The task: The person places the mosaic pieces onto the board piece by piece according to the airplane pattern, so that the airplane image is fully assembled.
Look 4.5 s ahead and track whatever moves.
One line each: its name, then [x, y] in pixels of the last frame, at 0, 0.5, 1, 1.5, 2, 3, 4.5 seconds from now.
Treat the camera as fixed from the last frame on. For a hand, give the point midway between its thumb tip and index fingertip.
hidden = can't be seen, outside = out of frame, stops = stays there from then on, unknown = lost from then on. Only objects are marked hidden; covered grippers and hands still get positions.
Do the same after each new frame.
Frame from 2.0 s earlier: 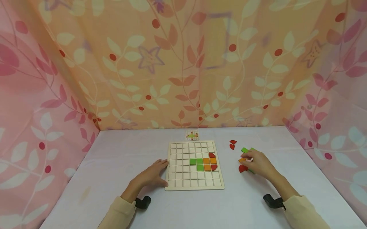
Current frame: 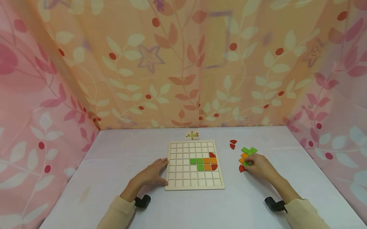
green square tile: [247, 163] [233, 161] [214, 159] [201, 161] [195, 164] [193, 167] [193, 168]
right hand: [244, 166] [230, 163] [211, 161] [199, 163] [192, 167] [190, 170] [236, 150]

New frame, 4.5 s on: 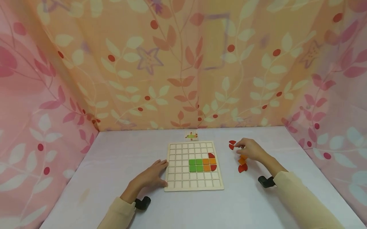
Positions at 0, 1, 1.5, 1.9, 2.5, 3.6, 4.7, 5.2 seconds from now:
green square tile: hidden [254, 152] [255, 150] [255, 151] [254, 151] [252, 149] [212, 151] [199, 153]
right hand: [235, 151] [254, 154] [254, 154] [255, 154] [255, 154] [251, 152] [210, 153] [196, 156]

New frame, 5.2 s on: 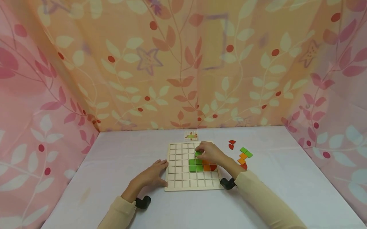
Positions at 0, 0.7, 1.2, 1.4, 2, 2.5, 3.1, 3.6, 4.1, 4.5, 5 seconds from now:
green square tile: [198, 153] [187, 158] [185, 161] stops
right hand: [196, 155] [183, 161] [183, 164] [182, 164] [184, 162] [205, 153] [232, 147] [240, 149] [242, 151] stops

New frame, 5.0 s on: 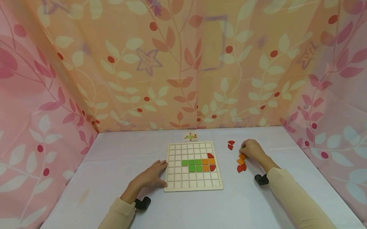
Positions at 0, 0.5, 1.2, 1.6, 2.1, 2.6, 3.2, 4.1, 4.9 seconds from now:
green square tile: [242, 149] [241, 146] [232, 150] [222, 152] [205, 155] [196, 158] [188, 163] [185, 167] [185, 168]
right hand: [241, 151] [238, 150] [229, 151] [218, 153] [201, 158] [191, 161] [184, 166] [181, 170] [181, 172]

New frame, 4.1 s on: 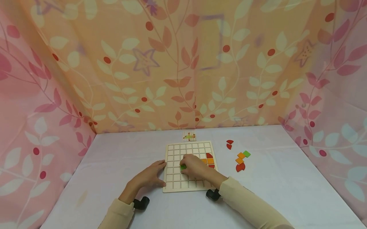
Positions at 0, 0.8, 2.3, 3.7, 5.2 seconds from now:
green square tile: [247, 154] [247, 154] hidden [247, 154] [224, 152]
right hand: [180, 171] [180, 172] [235, 149] [246, 157] [222, 154]

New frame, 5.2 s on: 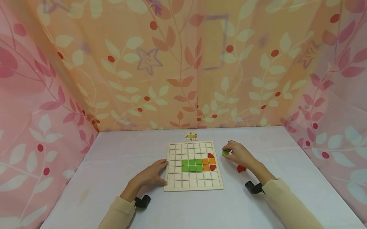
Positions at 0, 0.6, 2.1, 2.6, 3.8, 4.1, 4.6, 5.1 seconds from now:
green square tile: [225, 153] [206, 155] [178, 168] stops
right hand: [223, 154] [204, 157] [175, 170] [174, 171] [182, 159] [192, 152] [212, 142] [224, 144]

